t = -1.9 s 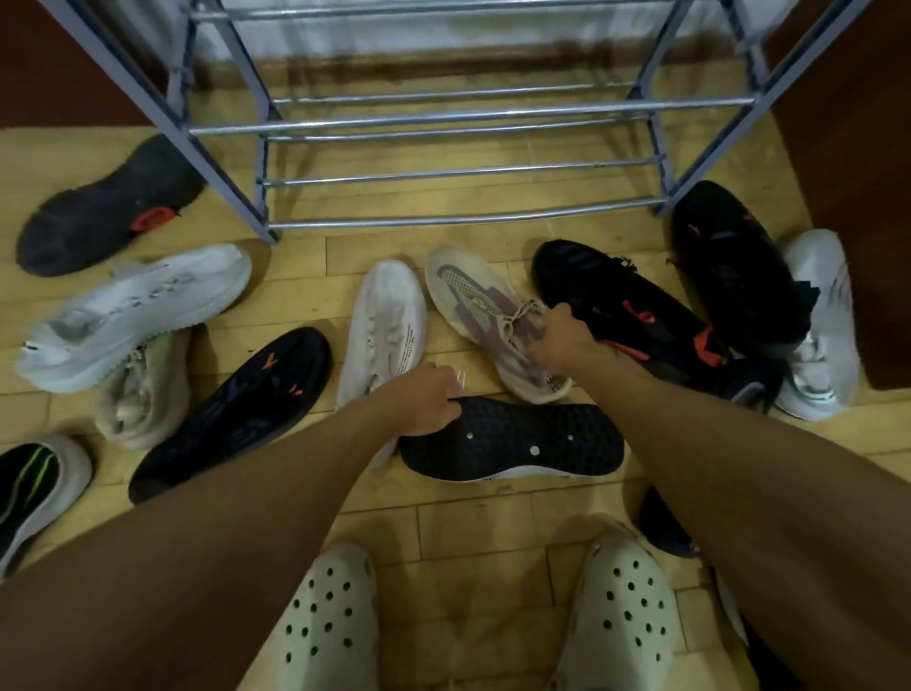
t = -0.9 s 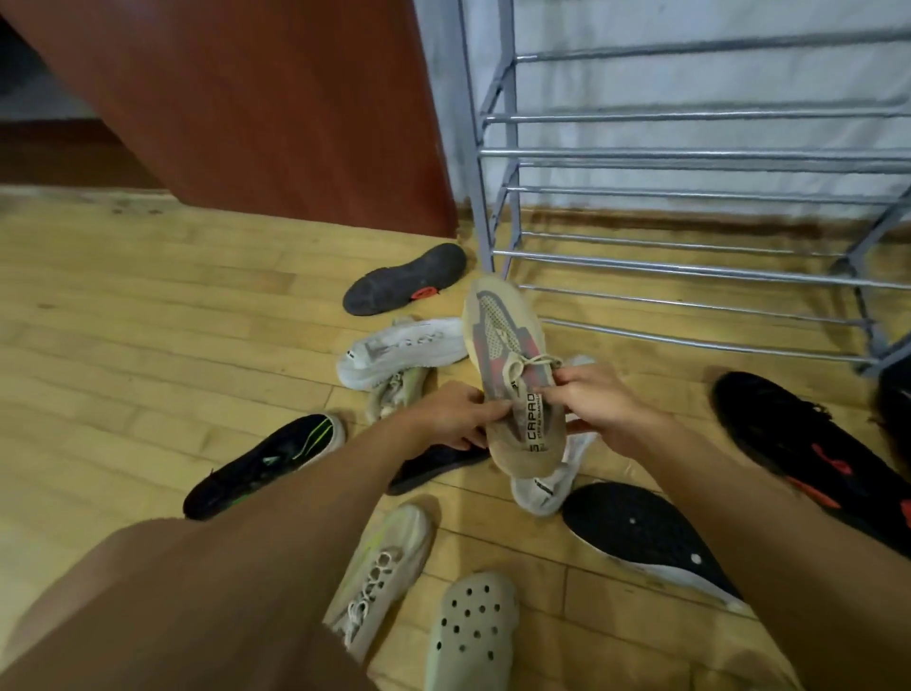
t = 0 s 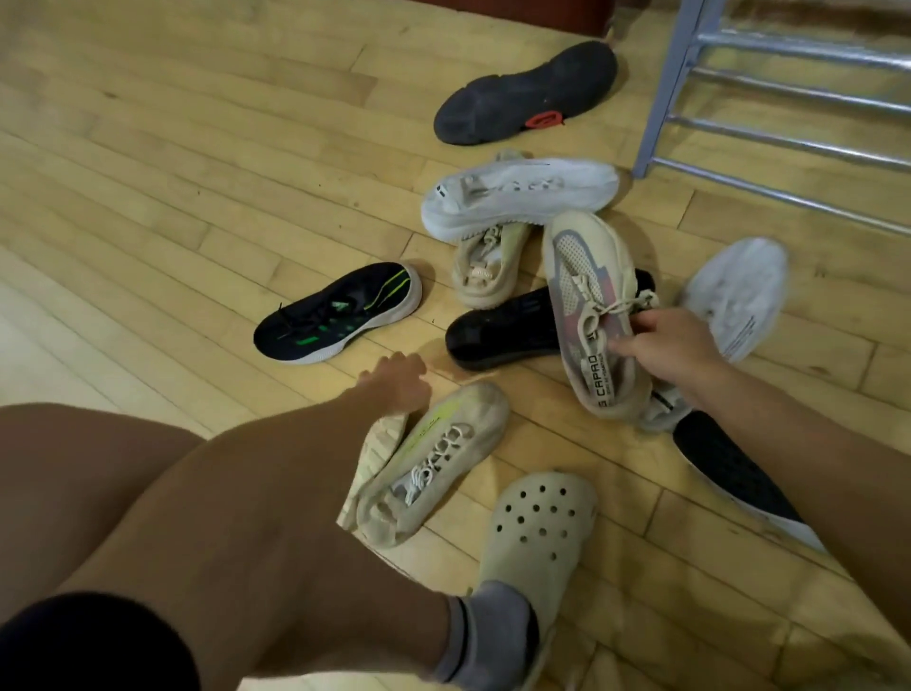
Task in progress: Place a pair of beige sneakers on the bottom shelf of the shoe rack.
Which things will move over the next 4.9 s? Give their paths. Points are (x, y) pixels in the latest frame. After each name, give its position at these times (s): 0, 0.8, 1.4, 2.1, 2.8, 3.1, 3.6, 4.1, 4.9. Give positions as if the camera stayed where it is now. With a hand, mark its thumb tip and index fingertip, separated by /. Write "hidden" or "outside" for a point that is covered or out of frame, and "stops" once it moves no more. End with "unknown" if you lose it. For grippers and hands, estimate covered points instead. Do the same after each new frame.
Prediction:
beige sneaker with grey and pink panels: (595, 313) (658, 335) (894, 281) (828, 348) outside outside outside outside (887, 103)
beige sneaker with grey and pink panels: (373, 456) (404, 382) (693, 366) (661, 358) (776, 391) (774, 390) (831, 416) (769, 322) (770, 102)
left hand: (425, 386)/(424, 371) (395, 374)/(429, 352) (594, 368)/(599, 371) (658, 393)/(647, 306) (753, 401)/(831, 412) (732, 373)/(707, 376) (818, 444)/(789, 417) (712, 336)/(706, 338) (725, 114)/(722, 119)
right hand: (608, 338)/(613, 335) (664, 355)/(668, 351) (889, 320)/(874, 319) (842, 363)/(834, 380) outside outside outside outside (843, 175)/(842, 161)

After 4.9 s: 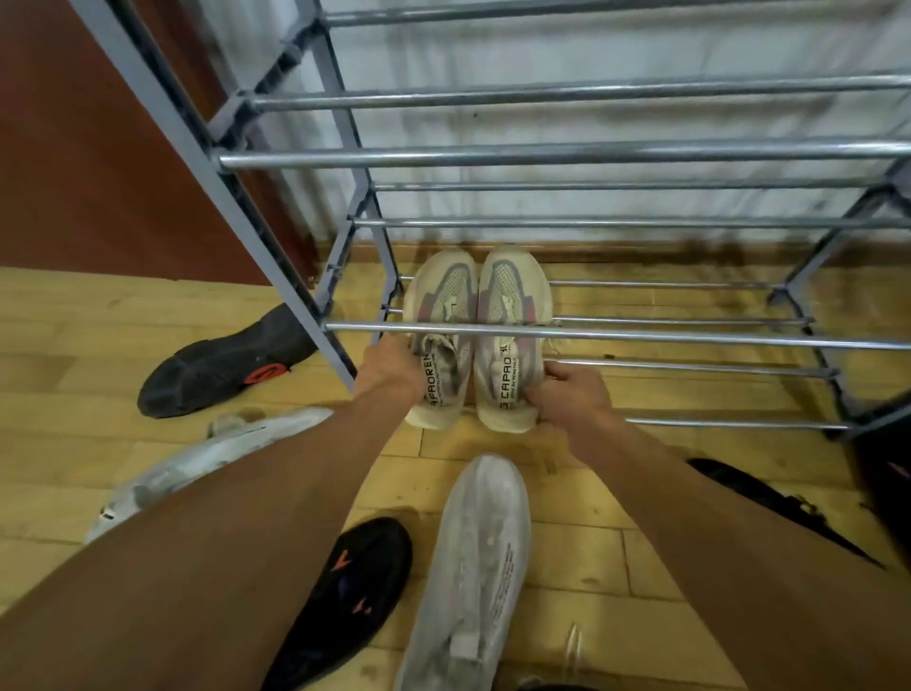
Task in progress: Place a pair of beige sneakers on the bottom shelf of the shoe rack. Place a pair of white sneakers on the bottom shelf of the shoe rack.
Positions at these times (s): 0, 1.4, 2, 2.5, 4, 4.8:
white knit sneaker with green heel stripe: hidden outside outside outside (530, 690) (908, 687)
left hand: (406, 357)/(412, 355) outside (587, 668)/(577, 629) (510, 655)/(496, 586) outside outside
right hand: (516, 391)/(513, 376) outside outside/(705, 659) outside outside/(569, 663) outside

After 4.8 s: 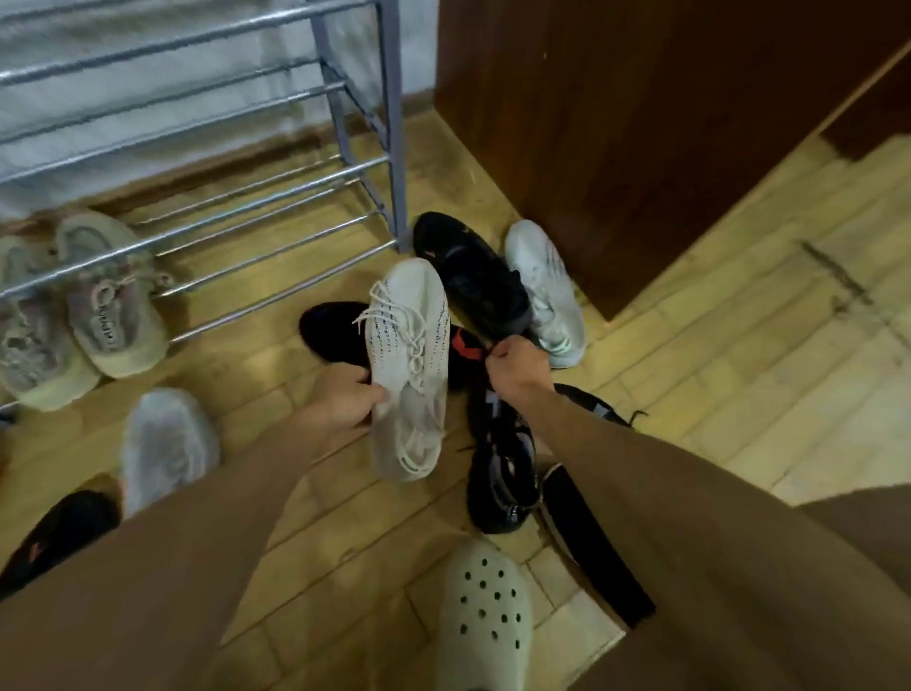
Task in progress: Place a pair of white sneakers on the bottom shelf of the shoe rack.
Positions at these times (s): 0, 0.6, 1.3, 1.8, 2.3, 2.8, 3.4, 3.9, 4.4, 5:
white knit sneaker with green heel stripe: (408, 368) (434, 352) (305, 383) (234, 445) (228, 472) (233, 392) (268, 260) (281, 239) (282, 231) (282, 231)
white knit sneaker with green heel stripe: (545, 292) (536, 287) (557, 271) (307, 416) (297, 445) (327, 374) (331, 244) (332, 217) stops
black sneaker with red heel tab: (349, 335) (349, 335) (349, 335) (349, 335) (349, 335) (349, 335) (349, 335) (349, 335) (373, 338) (385, 344)
left hand: (385, 395)/(386, 397) (413, 372)/(413, 376) (279, 407)/(286, 413) (199, 480)/(208, 474) (209, 535)/(206, 515) (213, 438)/(210, 423) (256, 290)/(246, 271) (260, 262)/(272, 260) (274, 338)/(284, 331) (315, 416)/(324, 410)
right hand: (498, 356)/(498, 354) (559, 321)/(583, 343) (568, 330)/(586, 318) (349, 457)/(352, 455) (342, 500)/(351, 482) (400, 412)/(396, 404) (373, 277)/(369, 275) (369, 253)/(367, 245) (414, 347)/(416, 331) (434, 346)/(440, 314)

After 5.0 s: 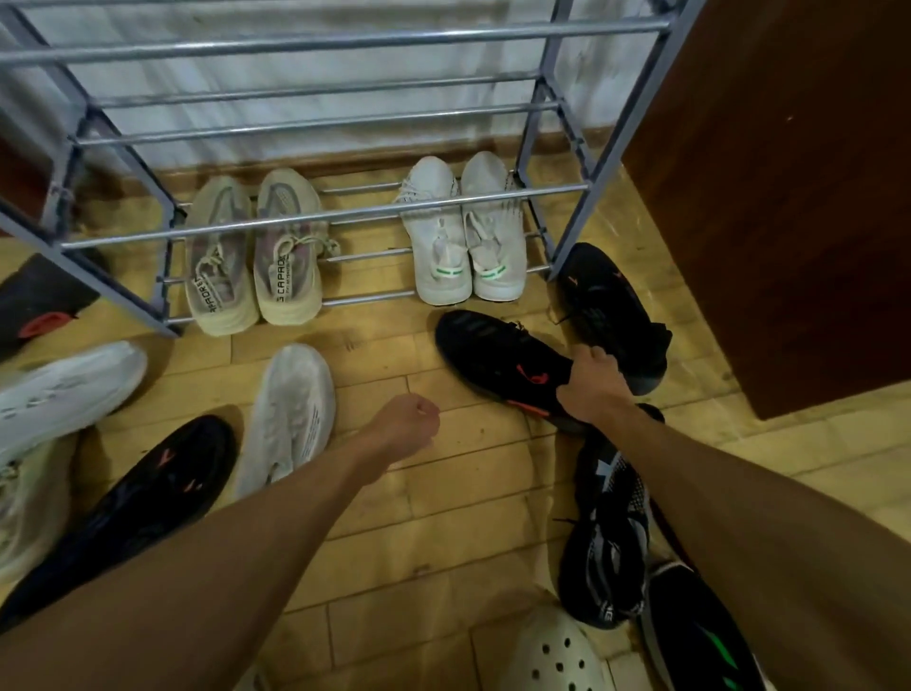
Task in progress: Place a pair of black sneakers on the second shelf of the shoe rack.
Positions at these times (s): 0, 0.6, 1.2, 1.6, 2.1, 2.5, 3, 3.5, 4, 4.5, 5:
black sneaker with red heel tab: (520, 370) (457, 410) (407, 381) (370, 357) (255, 437) (209, 455) (222, 482) stops
black sneaker with red heel tab: (46, 299) (46, 299) (46, 299) (46, 299) (46, 299) (46, 299) (46, 299) (46, 299) (63, 320) (67, 327) (249, 364)
left hand: (433, 421)/(440, 416) (411, 443)/(418, 443) (378, 451)/(380, 454) (368, 422)/(352, 398) (217, 506)/(230, 464) (165, 515)/(169, 505) (73, 422)/(109, 412) (26, 348)/(13, 326) (39, 333)/outside (11, 377)/outside (98, 431)/(119, 324)
right hand: (566, 387)/(578, 355) (504, 390)/(482, 383) (462, 375)/(452, 363) (403, 370)/(396, 352) (280, 453)/(275, 448) (231, 473)/(246, 466) (177, 391)/(186, 404) (41, 350)/(45, 337) (89, 354)/(92, 343) (67, 357)/(54, 366) (142, 373)/(109, 389)

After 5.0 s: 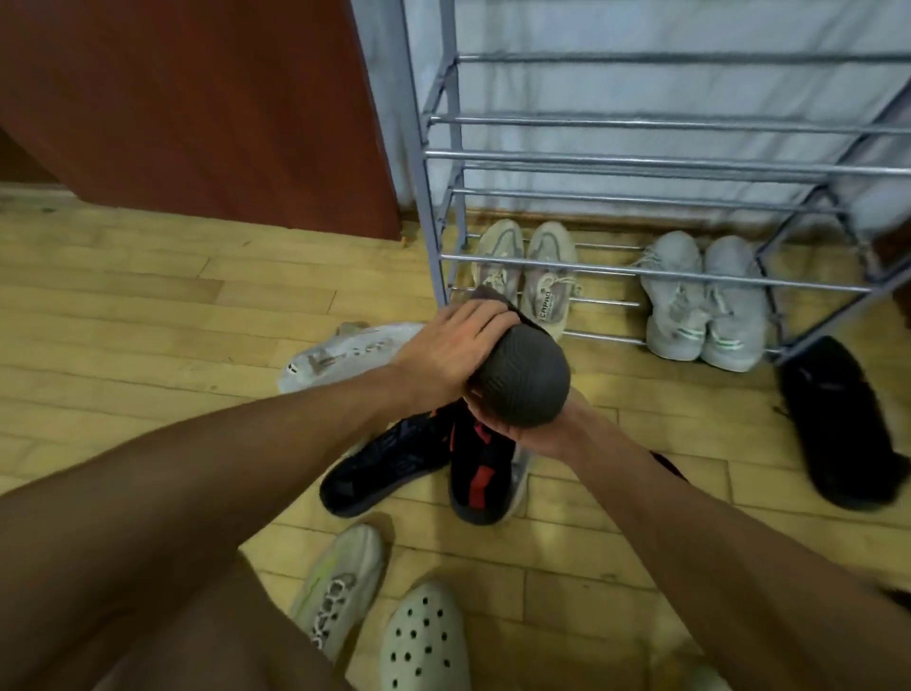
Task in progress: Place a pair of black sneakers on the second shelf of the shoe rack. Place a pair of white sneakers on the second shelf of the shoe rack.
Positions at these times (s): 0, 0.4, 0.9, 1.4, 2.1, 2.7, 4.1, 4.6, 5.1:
black sneaker with red heel tab: (483, 463) (483, 463) (483, 463) (491, 430) (503, 433) (523, 419) (509, 211) stops
black sneaker with red heel tab: (512, 363) (618, 421) (607, 457) (603, 456) (581, 452) (617, 452) (581, 219) stops
left hand: (475, 380)/(512, 318) (569, 421)/(589, 409) (596, 476)/(594, 462) (486, 433)/(461, 416) (483, 461)/(480, 443) (477, 451)/(480, 442) (475, 221)/(484, 227) (473, 249)/(470, 243) (497, 415)/(480, 407)
right hand: (509, 352)/(482, 356) (643, 456)/(654, 423) (629, 470)/(635, 446) (626, 495)/(631, 516) (583, 508)/(585, 494) (660, 507)/(652, 489) (606, 246)/(594, 240) (627, 254)/(623, 259) (559, 408)/(570, 372)

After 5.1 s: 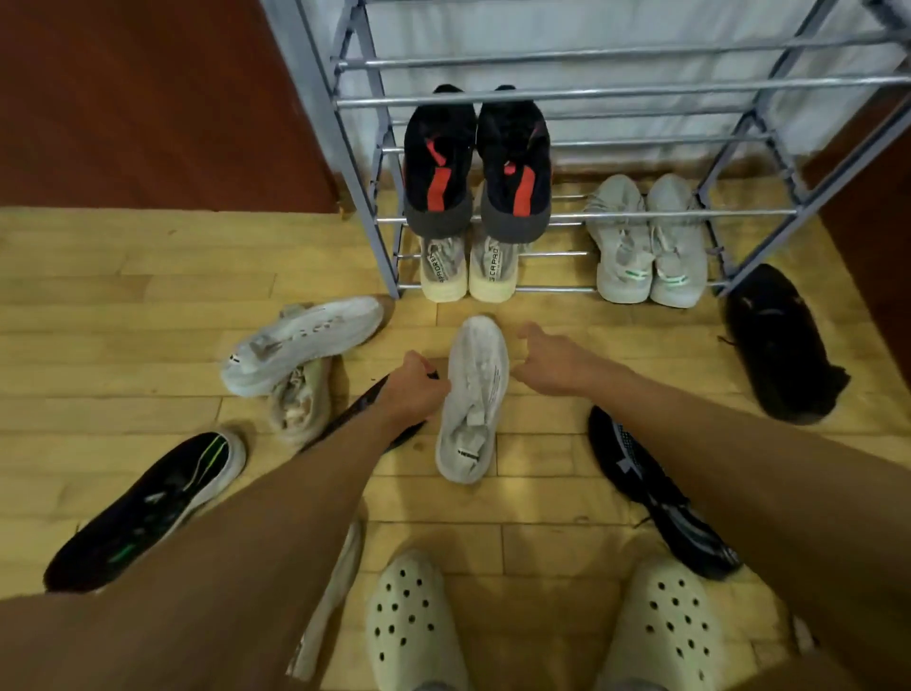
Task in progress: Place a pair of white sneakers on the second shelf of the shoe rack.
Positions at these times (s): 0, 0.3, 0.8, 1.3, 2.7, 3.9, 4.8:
white sneaker with black lettering: (473, 399) (474, 399) (471, 381) (473, 385) (565, 393) (798, 246) (714, 176)
white sneaker with black lettering: (302, 343) (302, 343) (302, 343) (304, 342) (525, 410) (727, 227) (672, 158)
left hand: (449, 379)/(432, 374) (462, 415)/(447, 421) (394, 373)/(404, 379) (297, 359)/(292, 342) (509, 450)/(511, 451) (681, 265)/(666, 268) (641, 185)/(635, 193)
right hand: (510, 364)/(519, 327) (478, 421)/(485, 426) (481, 398)/(480, 400) (480, 398)/(485, 401) (585, 418)/(586, 392) (903, 290)/(893, 287) (762, 190)/(749, 197)

